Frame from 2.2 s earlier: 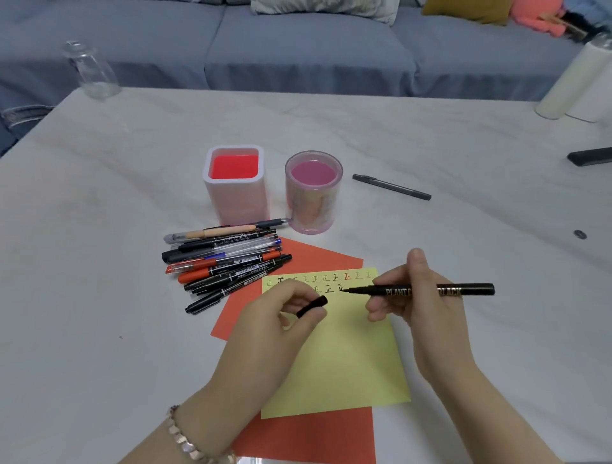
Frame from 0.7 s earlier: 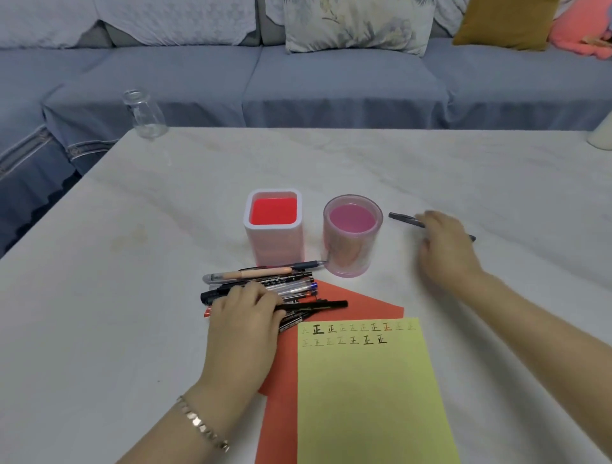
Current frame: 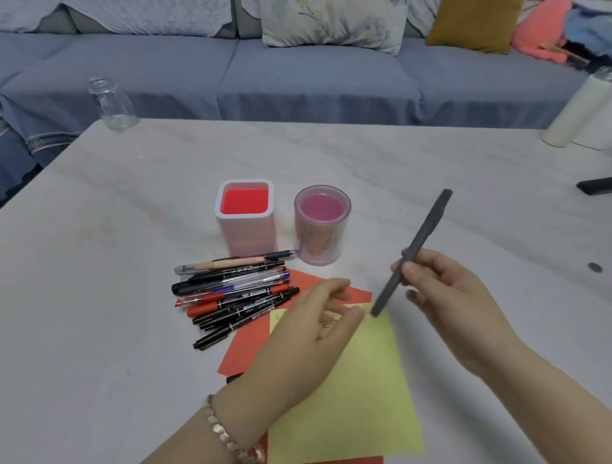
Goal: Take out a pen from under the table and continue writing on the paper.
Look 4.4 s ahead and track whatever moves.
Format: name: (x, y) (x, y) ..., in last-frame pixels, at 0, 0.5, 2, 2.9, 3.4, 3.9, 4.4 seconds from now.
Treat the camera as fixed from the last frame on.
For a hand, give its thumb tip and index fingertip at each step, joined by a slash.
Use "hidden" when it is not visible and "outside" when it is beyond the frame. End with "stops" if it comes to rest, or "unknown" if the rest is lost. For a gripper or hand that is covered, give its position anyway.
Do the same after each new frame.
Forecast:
grey pen: (412, 253) (404, 304) (390, 304) (455, 316) (448, 310) (420, 308) (414, 309)
left hand: (360, 307)/(361, 284) (361, 399)/(338, 360) (293, 292)/(286, 259) (264, 342)/(285, 321) (361, 369)/(365, 339) stops
right hand: (399, 266)/(393, 256) (385, 295)/(386, 310) (371, 300)/(373, 308) (427, 290)/(421, 301) (397, 281)/(408, 313) (386, 294)/(397, 319) (380, 294)/(391, 319)

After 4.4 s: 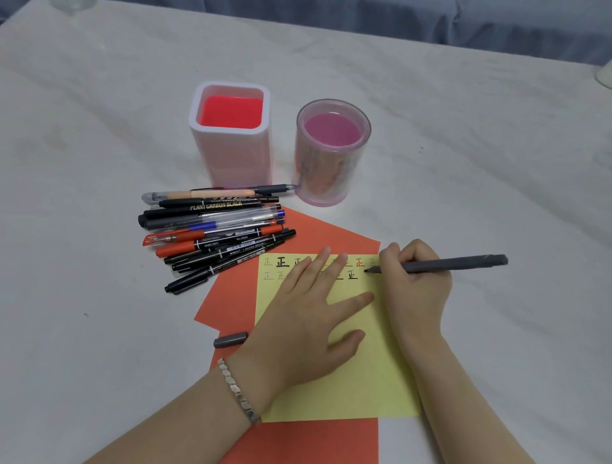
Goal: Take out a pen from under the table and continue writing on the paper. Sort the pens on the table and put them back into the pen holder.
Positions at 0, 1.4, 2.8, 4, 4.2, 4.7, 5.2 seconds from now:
grey pen: (436, 265) (437, 265) (465, 287) (490, 287) (498, 262) (570, 160) (370, 106)
grey pen cap: (230, 340) (230, 340) hidden (270, 277) (285, 266) (385, 214) hidden
left hand: (360, 325)/(368, 293) (359, 326)/(367, 293) (337, 302)/(330, 282) (294, 275)/(291, 267) (324, 276)/(315, 261) (417, 192)/(407, 210) (358, 161)/(318, 80)
right hand: (391, 244)/(403, 274) (393, 250)/(405, 277) (397, 243)/(409, 276) (461, 203)/(361, 260) (447, 165)/(377, 249) (466, 127)/(479, 201) (359, 95)/(370, 109)

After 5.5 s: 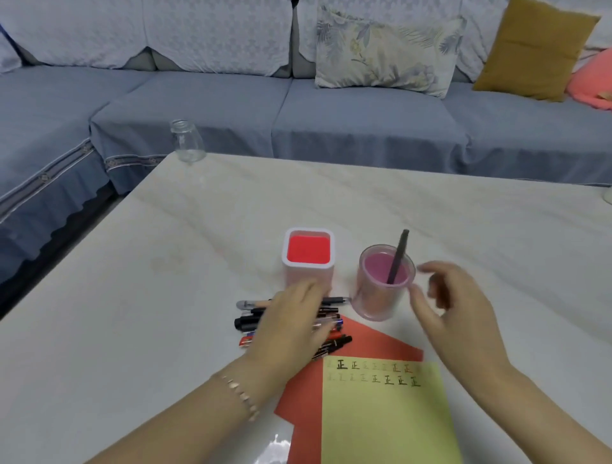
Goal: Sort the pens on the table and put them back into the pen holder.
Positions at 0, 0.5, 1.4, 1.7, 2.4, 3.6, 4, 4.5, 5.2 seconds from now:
bunch of black and red twin-tip markers: (330, 344) (286, 359) (296, 327) (374, 311) (412, 287) (425, 288) (438, 305) (407, 255) (382, 261)
grey gel pen with frosted cap: hidden hidden (307, 318) (377, 280) (404, 268) (399, 267) (362, 286) (302, 229) (315, 245)
bunch of red, blue and clear gel pens: (251, 338) (251, 338) (251, 338) (251, 338) (251, 338) (251, 338) (251, 338) (251, 338) (269, 342)
left hand: (336, 316)/(336, 286) (283, 362)/(269, 339) (266, 321)/(275, 321) (282, 302)/(288, 316) (361, 279)/(363, 265) (423, 275)/(424, 295) (356, 252)/(368, 254) (303, 235)/(308, 207) (269, 367)/(262, 343)
right hand: (407, 282)/(410, 273) (310, 409)/(309, 376) (330, 335)/(328, 334) (365, 304)/(381, 325) (385, 287)/(396, 304) (393, 288)/(394, 298) (410, 274)/(392, 302) (388, 255)/(394, 261) (306, 349)/(307, 344)

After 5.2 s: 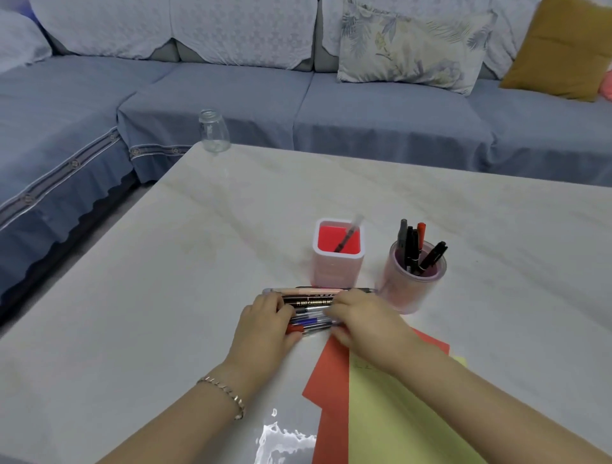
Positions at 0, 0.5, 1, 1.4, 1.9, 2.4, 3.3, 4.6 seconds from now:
black brush pen with gold lettering: (316, 300) (316, 300) (316, 300) (316, 300) (316, 300) (316, 300) (316, 300) (356, 275)
bunch of red, blue and clear gel pens: (309, 323) (303, 333) (357, 296) (362, 310) (351, 253) (375, 228) (329, 235) (329, 235)
black and silver pen: hidden hidden hidden hidden hidden (315, 305) (315, 305) (349, 290)
left hand: (297, 351)/(290, 328) (300, 330)/(294, 317) (351, 298)/(355, 296) (359, 292)/(371, 295) (350, 241)/(364, 237) (358, 216)/(368, 206) (343, 265)/(335, 224) (355, 280)/(364, 275)
right hand: (336, 335)/(336, 331) (331, 376)/(339, 344) (351, 306)/(353, 335) (356, 316)/(331, 339) (334, 284)/(333, 294) (348, 240)/(348, 247) (352, 238)/(353, 232) (341, 297)/(344, 328)

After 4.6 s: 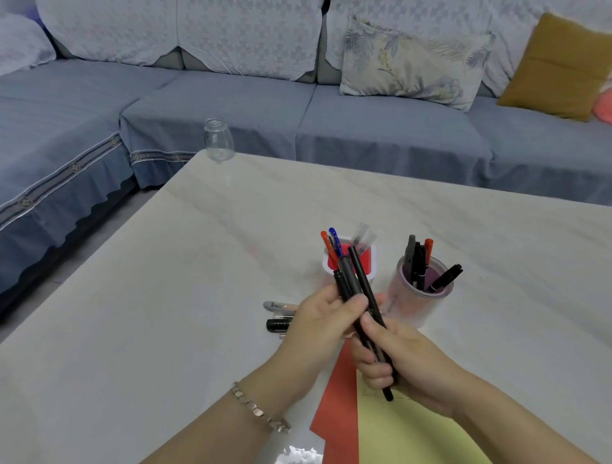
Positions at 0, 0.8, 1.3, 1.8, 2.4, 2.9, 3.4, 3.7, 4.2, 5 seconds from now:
black brush pen with gold lettering: (368, 292) (434, 278) hidden hidden hidden hidden hidden hidden hidden hidden
slim black pen: (363, 335) (376, 338) (365, 316) (412, 330) (365, 225) (333, 254) stops
black and silver pen: (361, 306) (382, 325) (371, 302) (404, 305) (456, 254) hidden hidden hidden hidden hidden
peach pen with clear cap: (287, 307) (287, 307) (287, 307) (287, 307) (287, 307) (287, 307) (302, 324) (301, 331) (366, 305) (392, 339)
white click pen: (329, 332) (329, 332) (329, 332) (329, 332) (329, 332) (329, 332) (342, 329) (352, 326) (372, 321) (378, 346)
thick black whiteboard marker: (281, 325) (281, 325) (281, 325) (281, 325) (281, 325) (281, 325) (302, 335) (299, 336) (303, 330) (343, 332)
left hand: (368, 297)/(376, 291) (378, 297)/(389, 289) (382, 271)/(382, 258) (421, 271)/(412, 249) (363, 230)/(379, 212) (313, 277)/(318, 247) (308, 338)/(299, 310) (307, 328)/(296, 320) (304, 332)/(299, 331) (378, 300)/(373, 307)
right hand: (354, 314)/(357, 345) (449, 293)/(430, 289) (426, 265)/(434, 239) (399, 297)/(400, 288) (455, 253)/(460, 215) (389, 310)/(383, 302) (340, 377)/(331, 351) (336, 332)/(335, 341) (358, 314)/(348, 315) (370, 308)/(349, 342)

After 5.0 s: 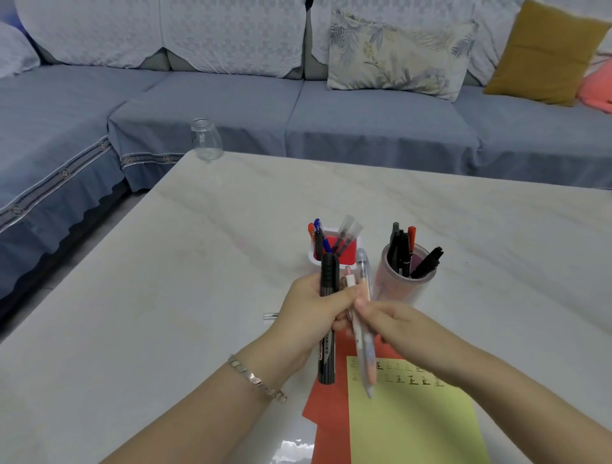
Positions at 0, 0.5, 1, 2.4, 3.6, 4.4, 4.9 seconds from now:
peach pen with clear cap: (367, 320) (363, 229) (349, 232) (353, 254) (353, 254) hidden hidden
white click pen: (359, 330) (348, 231) (335, 231) (334, 237) (334, 237) (334, 237) hidden
thick black whiteboard marker: (327, 319) (289, 307) (284, 305) (428, 254) stops
dark blue ballpoint pen: (333, 303) (333, 303) (333, 303) (333, 303) (331, 326) (319, 238) hidden
clear gel pen with black ink: (317, 312) (317, 312) (317, 312) (317, 312) (386, 286) (358, 232) hidden
left hand: (360, 286)/(356, 293) (306, 273)/(308, 260) (297, 280)/(302, 260) (336, 304)/(334, 292) (316, 330)/(311, 323) (324, 236)/(337, 222) (329, 255)/(326, 212)
right hand: (350, 294)/(330, 327) (346, 226)/(349, 239) (330, 239)/(342, 249) (383, 300)/(372, 292) (375, 292)/(366, 293) (345, 236)/(349, 194) (342, 260)/(336, 236)

